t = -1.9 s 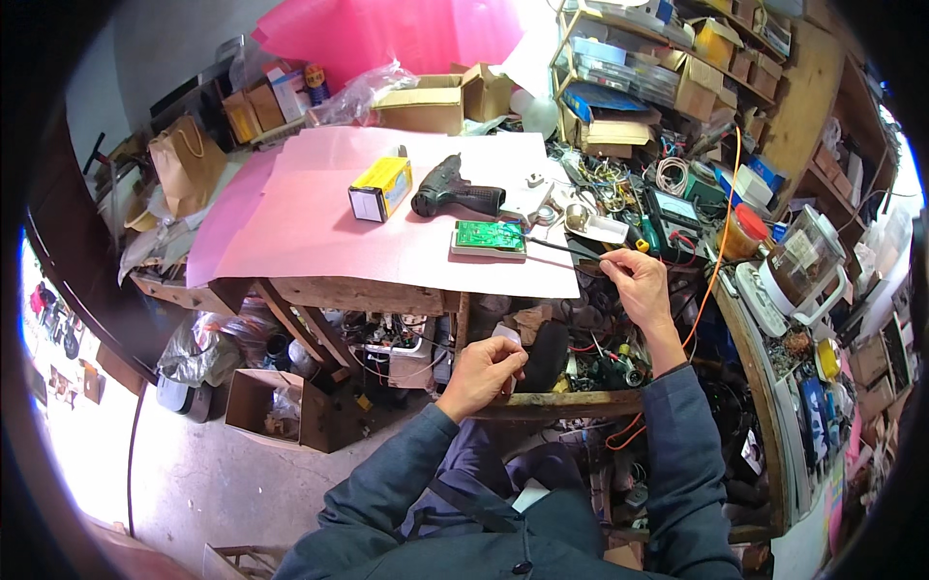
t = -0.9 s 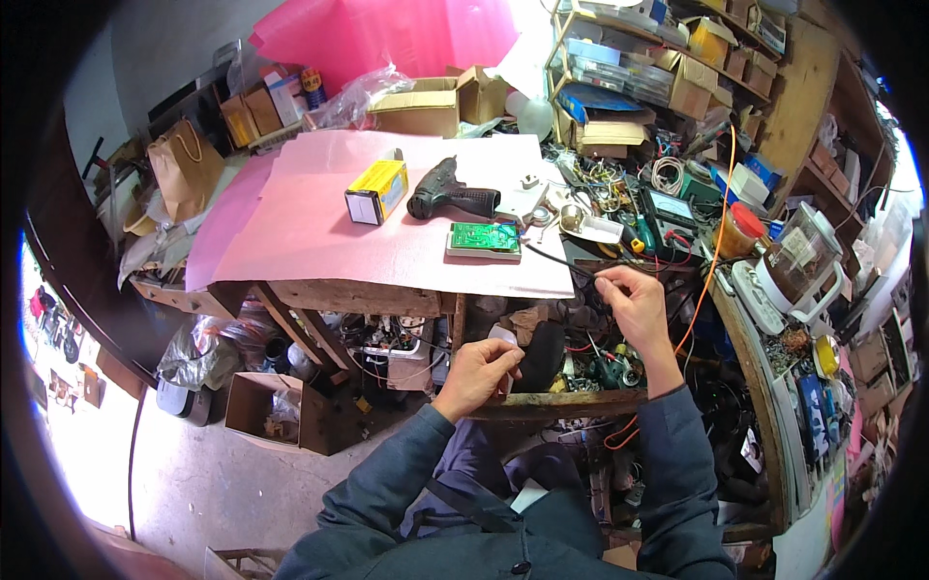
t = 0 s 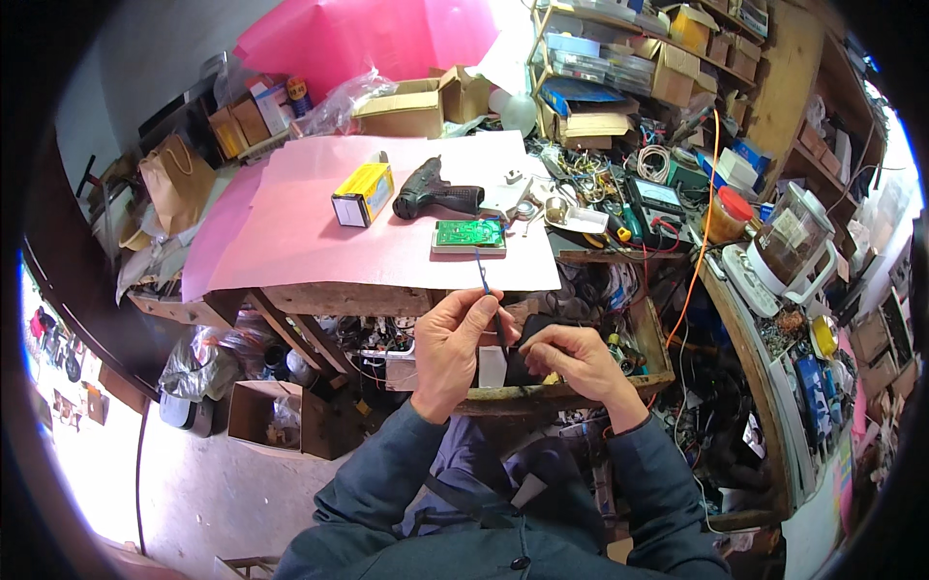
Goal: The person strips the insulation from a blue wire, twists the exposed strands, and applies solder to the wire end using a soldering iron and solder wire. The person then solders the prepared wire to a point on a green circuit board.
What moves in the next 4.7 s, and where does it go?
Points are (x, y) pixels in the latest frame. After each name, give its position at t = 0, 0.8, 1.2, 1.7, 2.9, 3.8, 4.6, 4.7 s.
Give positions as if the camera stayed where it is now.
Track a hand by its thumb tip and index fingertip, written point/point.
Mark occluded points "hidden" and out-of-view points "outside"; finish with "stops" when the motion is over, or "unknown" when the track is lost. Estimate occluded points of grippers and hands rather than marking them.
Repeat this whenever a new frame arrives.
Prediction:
black cable with blue wire end: (499, 328) (505, 333) (495, 335) (505, 357) (505, 371) (501, 399) stops
left hand: (488, 299)/(499, 295) (501, 339)/(506, 340) (492, 342)/(493, 349) (504, 365)/(502, 367) (504, 381)/(502, 384) (494, 405)/(500, 404) stops
right hand: (534, 347)/(527, 351) (524, 339)/(521, 338) (523, 355)/(527, 333) (517, 361)/(524, 372) (525, 362)/(537, 359) (525, 371)/(531, 397) (511, 381)/(520, 399) (513, 376)/(519, 401)

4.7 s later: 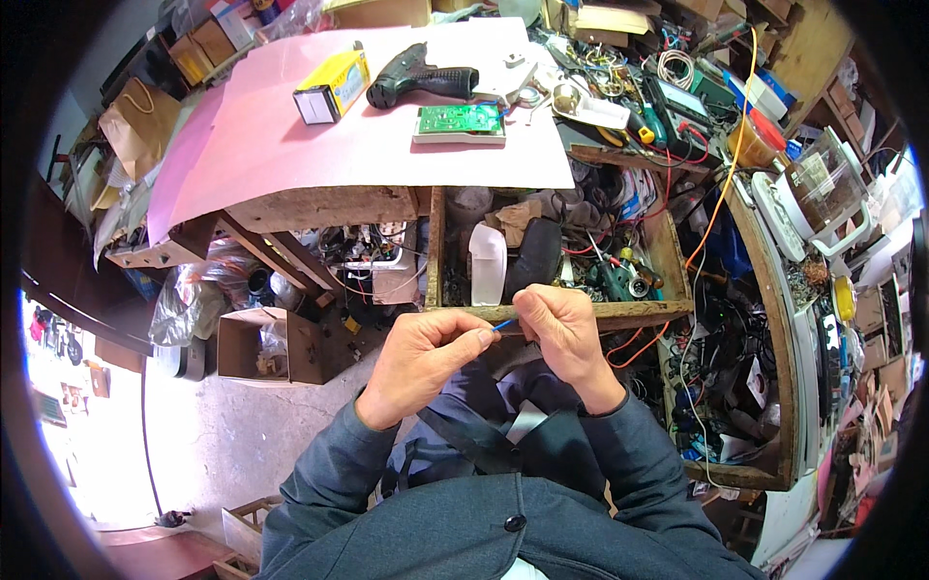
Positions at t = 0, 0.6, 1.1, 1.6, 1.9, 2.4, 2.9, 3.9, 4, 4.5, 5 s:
black cable with blue wire end: (496, 328) (495, 342) (464, 346) (507, 259) (512, 261) (512, 256) (510, 257) (515, 259) (516, 259) (499, 283) (508, 246)
large dark metal scissors: hidden hidden hidden hidden hidden (620, 73) (642, 64) (656, 82) (658, 83) (625, 19) (593, 216)
left hand: (488, 333)/(495, 336) (485, 348)/(484, 350) (495, 284)/(495, 300) (505, 260)/(508, 274) (509, 264)/(510, 276) (511, 262)/(510, 276) (512, 258)/(512, 273) (512, 264)/(511, 278) (513, 264)/(511, 278) (500, 242)/(505, 254) (501, 246)/(509, 240)
right hand: (516, 295)/(521, 325) (513, 324)/(528, 325) (551, 250)/(560, 270) (594, 80)/(604, 81) (582, 85)/(591, 79) (605, 70)/(629, 76) (637, 59)/(641, 73) (635, 72)/(637, 72) (636, 76)/(636, 72) (646, 54)/(643, 19) (560, 233)/(568, 225)

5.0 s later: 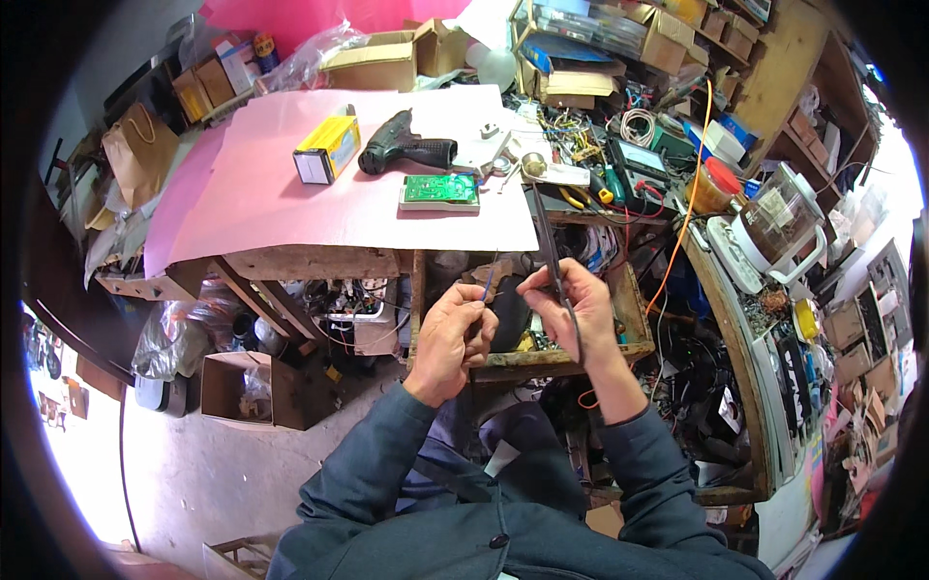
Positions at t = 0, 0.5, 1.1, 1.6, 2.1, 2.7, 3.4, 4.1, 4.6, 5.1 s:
black cable with blue wire end: (482, 302) (520, 268) (520, 269) (511, 274) (506, 264) (534, 272) stops
large dark metal scissors: (556, 273) (610, 178) (551, 230) (558, 236) (582, 306) (554, 332) (551, 327) stops
left hand: (476, 301)/(483, 296) (536, 208)/(550, 202) (512, 260)/(516, 256) (487, 276)/(494, 278) (479, 255)/(486, 258) (509, 263)/(512, 265) (510, 266)/(515, 268) (504, 270)/(511, 272) stops
right hand: (527, 289)/(534, 282) (547, 208)/(574, 191) (515, 268)/(525, 230) (514, 266)/(525, 239) (549, 333)/(563, 319) (533, 359)/(549, 355) (521, 352)/(552, 346) (520, 349)/(545, 340) (524, 341)/(547, 339) (532, 337)/(555, 342)

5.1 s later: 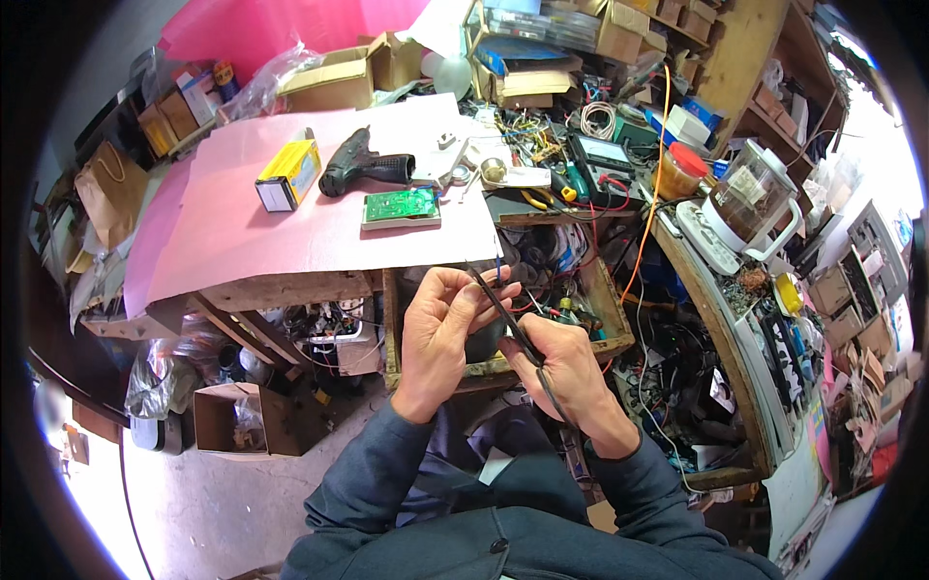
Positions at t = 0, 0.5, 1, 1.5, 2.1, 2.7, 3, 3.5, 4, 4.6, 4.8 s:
black cable with blue wire end: (499, 286) (507, 293) (537, 290) (548, 293) (498, 275) (462, 324) (450, 352) (448, 367) stops
large dark metal scissors: (518, 335) (559, 316) (576, 291) (588, 290) (532, 278) (486, 314) (473, 342) (482, 429) (459, 431) (443, 426) (438, 424)
left hand: (471, 282)/(478, 286) (464, 279)/(469, 283) (447, 246)/(452, 248) (343, 203)/(345, 201) (413, 220)/(416, 156) (405, 358)/(404, 356) (397, 386)/(395, 383) (397, 405)/(403, 400) (390, 402)/(399, 399) (395, 408)/(401, 406) (396, 408)/(401, 405)
right hand: (504, 345)/(528, 347) (516, 339)/(536, 332) (537, 304)/(547, 291) (546, 308)/(557, 297) (504, 292)/(511, 277) (489, 325)/(489, 312) (487, 348)/(479, 336) (467, 450)/(478, 433) (449, 465)/(466, 448) (427, 453)/(437, 433) (425, 454)/(432, 427)

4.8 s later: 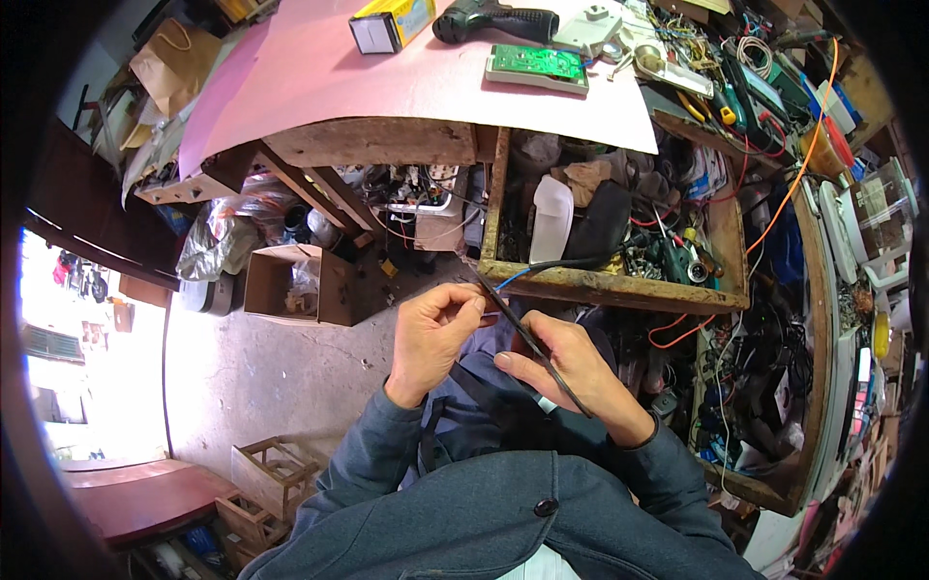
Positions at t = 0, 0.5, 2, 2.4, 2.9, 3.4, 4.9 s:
black cable with blue wire end: (559, 264) (557, 263) (564, 265) (564, 265) (564, 265) (564, 265) (593, 277)
large dark metal scissors: (524, 333) (521, 340) (564, 370) (601, 379) (675, 313) (685, 231) (700, 251)
left hand: (479, 302)/(486, 300) (471, 301)/(480, 304) (443, 112)/(436, 113) (460, 58)/(455, 63) (450, 54)/(441, 61) (555, 220)/(560, 230) (576, 291)/(580, 286)
right hand: (499, 366)/(515, 334) (495, 363)/(518, 338) (544, 383)/(559, 376) (578, 389)/(597, 384) (658, 318)/(678, 301) (696, 243)/(696, 231) (597, 294)/(603, 290)

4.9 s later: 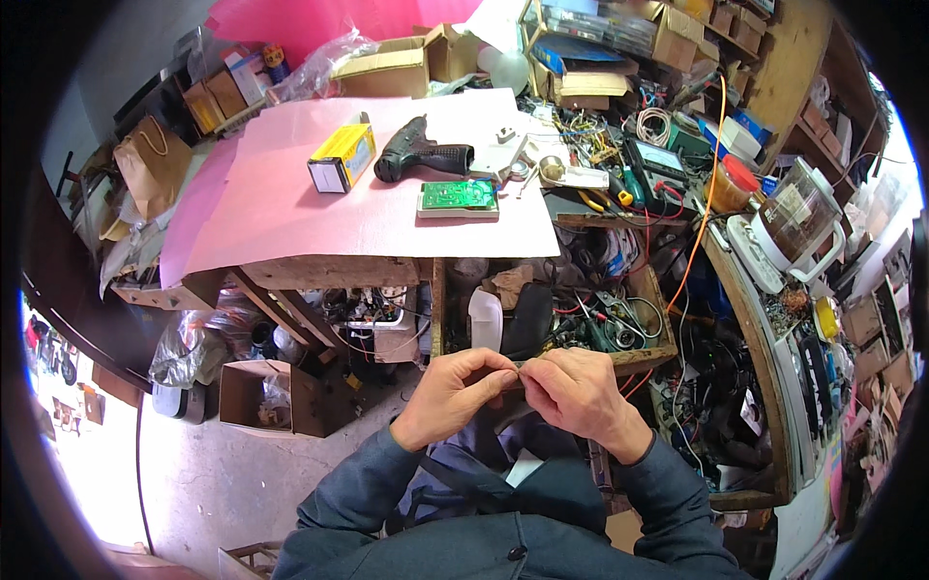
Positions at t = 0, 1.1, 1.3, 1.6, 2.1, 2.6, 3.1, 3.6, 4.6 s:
black cable with blue wire end: (523, 364) (513, 357) (495, 360) stops
left hand: (510, 377)/(514, 373) (477, 345)/(479, 340) (408, 232)/(400, 233) (386, 188)/(381, 192) (389, 187)/(384, 186) (378, 193)/(379, 189) (379, 188)/(367, 197) (554, 391)/(570, 369) (580, 356)/(576, 332)
right hand: (528, 376)/(530, 372) (531, 362)/(531, 346) (565, 327)/(563, 321) (565, 322)/(564, 321) (565, 324)/(564, 324) (565, 322)/(563, 321) (573, 314)/(571, 316) (576, 305)/(578, 316) (677, 123)/(685, 123)

